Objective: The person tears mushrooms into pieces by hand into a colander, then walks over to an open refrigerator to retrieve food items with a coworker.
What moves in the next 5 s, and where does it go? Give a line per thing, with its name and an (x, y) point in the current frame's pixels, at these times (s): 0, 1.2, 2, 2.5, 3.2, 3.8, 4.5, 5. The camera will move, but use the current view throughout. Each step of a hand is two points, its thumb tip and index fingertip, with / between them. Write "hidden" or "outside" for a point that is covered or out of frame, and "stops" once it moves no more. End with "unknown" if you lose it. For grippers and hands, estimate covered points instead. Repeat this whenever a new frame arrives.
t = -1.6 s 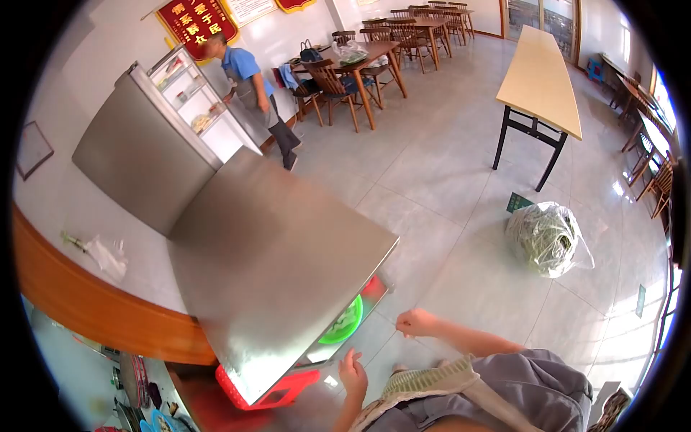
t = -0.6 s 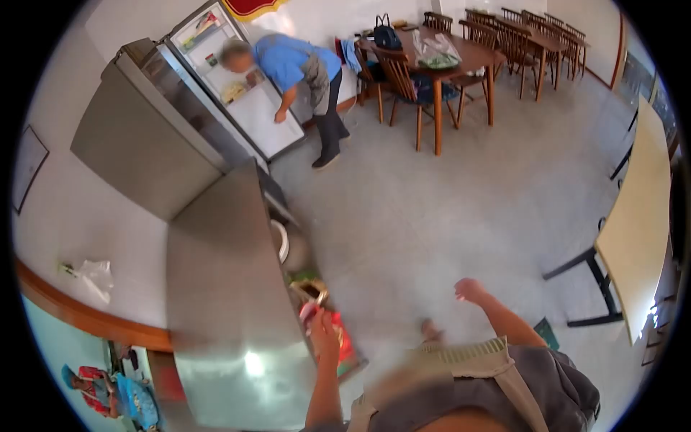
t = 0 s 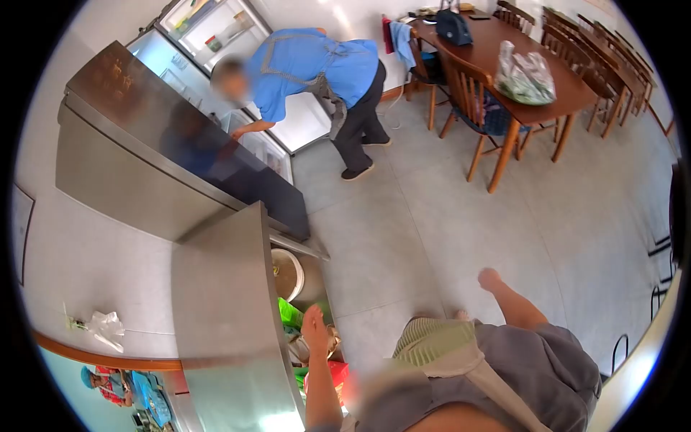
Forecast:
clear plastic fridge drawer with eggs: hidden (230, 94) (228, 102) (227, 108) stops
left hand: (316, 312)/(316, 306) (211, 131)/(208, 129) (205, 128)/(196, 124) stops
right hand: (481, 287)/(483, 284) (281, 143)/(283, 145) (236, 134)/(242, 135) (239, 142)/(241, 145) (240, 140)/(241, 143) (241, 139)/(242, 141) (252, 147)/(253, 150) (255, 149)/(256, 152)

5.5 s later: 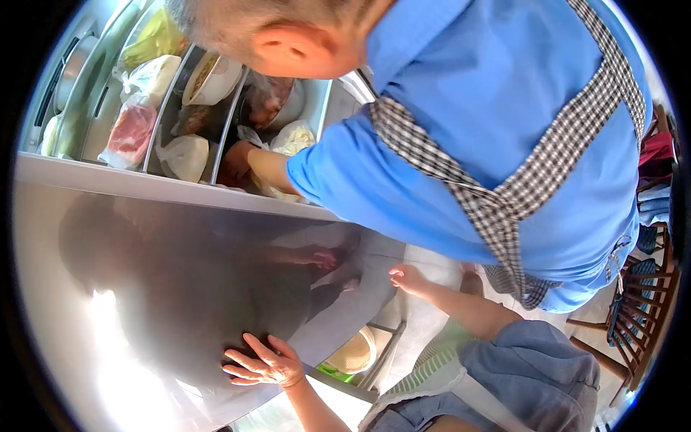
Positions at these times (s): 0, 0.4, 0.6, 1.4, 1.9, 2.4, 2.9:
clear plastic fridge drawer with eggs: (333, 135) (333, 135) (333, 135) (333, 135) (333, 135) (333, 135) (314, 131)
right hand: (392, 277)/(389, 274) (398, 282)/(396, 280) (403, 287)/(401, 285) (405, 293)/(400, 291) (374, 225)/(373, 228) (348, 188)/(352, 187) (320, 153)/(321, 163)

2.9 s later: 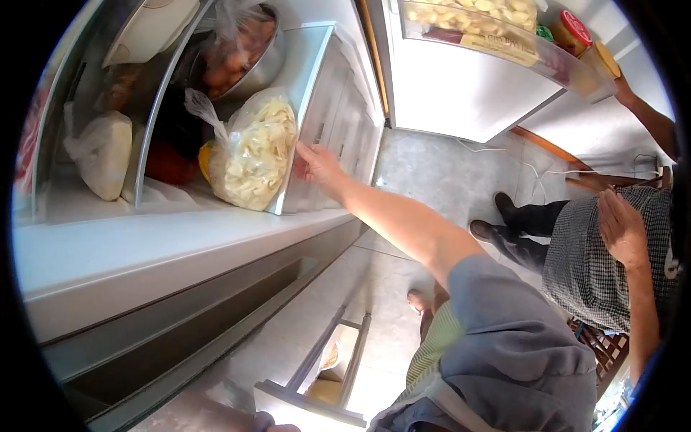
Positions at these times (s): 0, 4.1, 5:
clear plastic fridge drawer with bagged vegetables: (343, 138) hidden (366, 147)

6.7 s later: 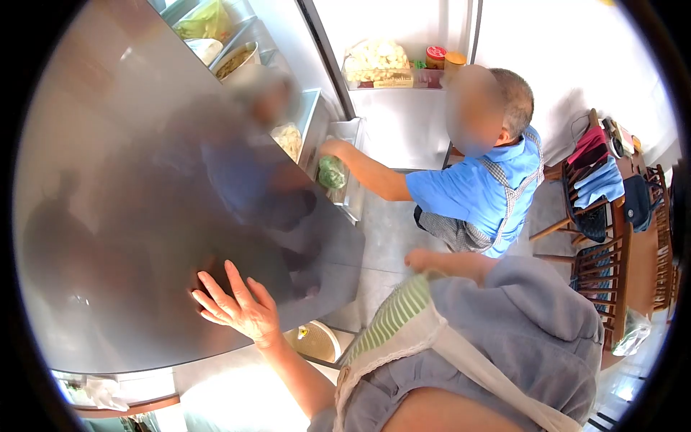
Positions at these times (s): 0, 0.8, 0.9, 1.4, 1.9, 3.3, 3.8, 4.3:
clear plastic fridge drawer with bagged vegetables: (344, 164) (344, 164) (344, 164) (326, 132) (314, 116) hidden hidden hidden
left hand: (244, 280)/(227, 262) (240, 244)/(217, 230) (240, 237)/(214, 226) (243, 229)/(215, 218) (244, 232)/(214, 225) outside outside outside
right hand: (415, 269)/(405, 266) (354, 210)/(355, 213) (349, 192)/(351, 198) (331, 164)/(332, 165) (377, 254)/(379, 257) outside outside outside

